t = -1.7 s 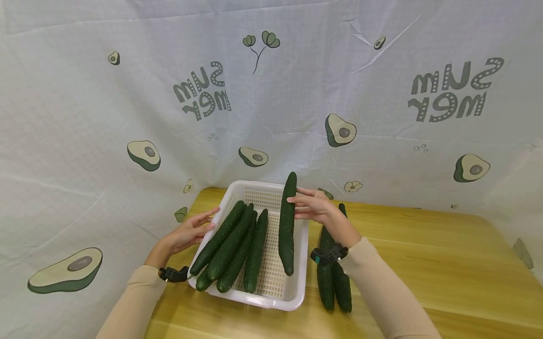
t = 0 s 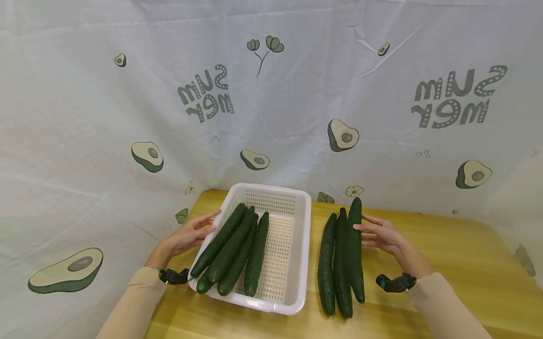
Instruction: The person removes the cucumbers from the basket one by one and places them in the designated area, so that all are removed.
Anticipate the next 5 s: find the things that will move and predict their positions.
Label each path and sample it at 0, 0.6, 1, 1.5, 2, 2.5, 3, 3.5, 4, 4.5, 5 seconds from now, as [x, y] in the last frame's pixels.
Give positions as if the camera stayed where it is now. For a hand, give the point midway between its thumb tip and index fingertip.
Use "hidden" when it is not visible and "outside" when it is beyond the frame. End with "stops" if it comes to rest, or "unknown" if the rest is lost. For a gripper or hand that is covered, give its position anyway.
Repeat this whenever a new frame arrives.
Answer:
dark green cucumber: [355, 250] [357, 257] [355, 256] [355, 256] [354, 258] [356, 259] [358, 262] [359, 265] [356, 267] stops
right hand: [370, 222] [372, 231] [371, 232] [371, 235] [371, 234] [373, 237] [376, 239] stops

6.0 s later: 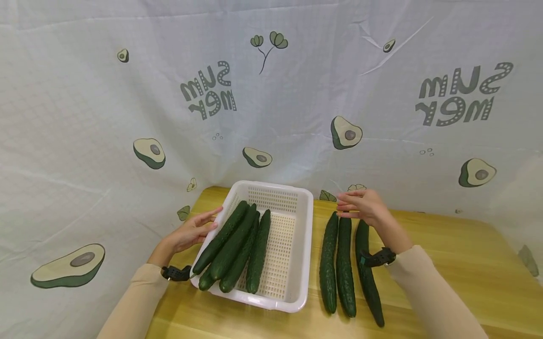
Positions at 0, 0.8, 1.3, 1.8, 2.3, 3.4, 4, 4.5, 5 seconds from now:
dark green cucumber: [259, 251] [259, 251] [259, 251] [259, 251] [259, 251] [258, 250] [266, 241] [280, 237] [303, 233]
right hand: [350, 195] [294, 199] [279, 211] [276, 223] [279, 226] [272, 232] [280, 220] [294, 213] [316, 207]

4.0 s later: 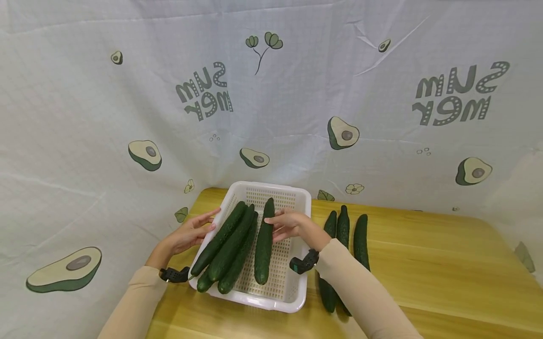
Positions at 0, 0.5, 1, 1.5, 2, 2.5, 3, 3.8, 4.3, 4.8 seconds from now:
dark green cucumber: [265, 241] [278, 237] [301, 234] [328, 234] [347, 242] [364, 250] [377, 257] [382, 264] stops
right hand: [278, 220] [292, 213] [314, 207] [339, 206] [359, 215] [376, 222] [389, 231] [396, 240] stops

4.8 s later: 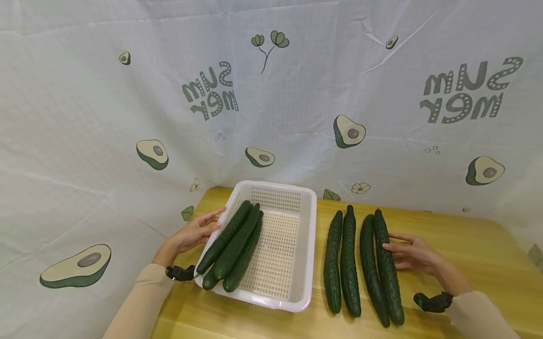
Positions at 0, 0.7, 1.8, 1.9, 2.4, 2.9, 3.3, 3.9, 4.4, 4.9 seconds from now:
right hand: [401, 243] [402, 243] [386, 206] [379, 202] [342, 189] [302, 194] [279, 202] [261, 216] [258, 219] [259, 220]

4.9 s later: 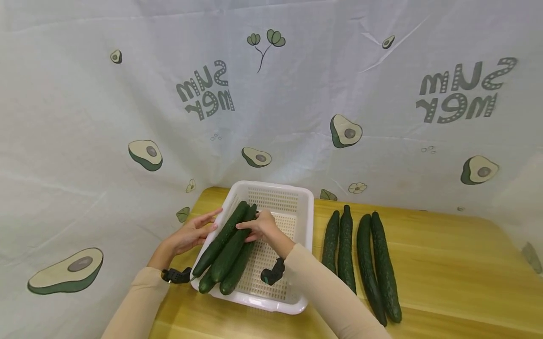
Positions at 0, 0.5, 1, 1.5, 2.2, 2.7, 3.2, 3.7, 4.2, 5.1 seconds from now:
dark green cucumber: [233, 244] [237, 242] [245, 233] [262, 225] [306, 220] [330, 221] [351, 228] [372, 238] [393, 248] [406, 266]
right hand: [255, 221] [258, 220] [266, 208] [282, 197] [322, 194] [344, 194] [365, 197] [384, 205] [403, 217] [410, 235]

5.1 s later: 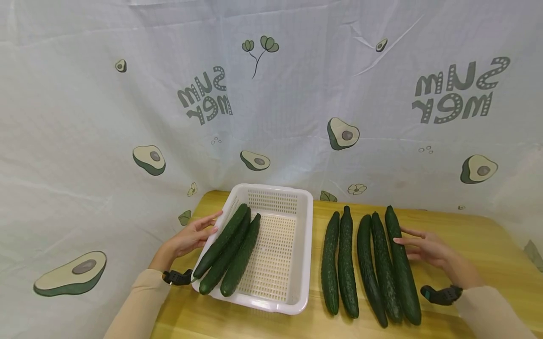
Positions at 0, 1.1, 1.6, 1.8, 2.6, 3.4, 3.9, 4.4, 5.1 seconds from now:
right hand: [409, 235] [408, 240] [408, 238] [409, 237] [398, 207] [348, 186] [320, 188] [289, 199] [266, 222]

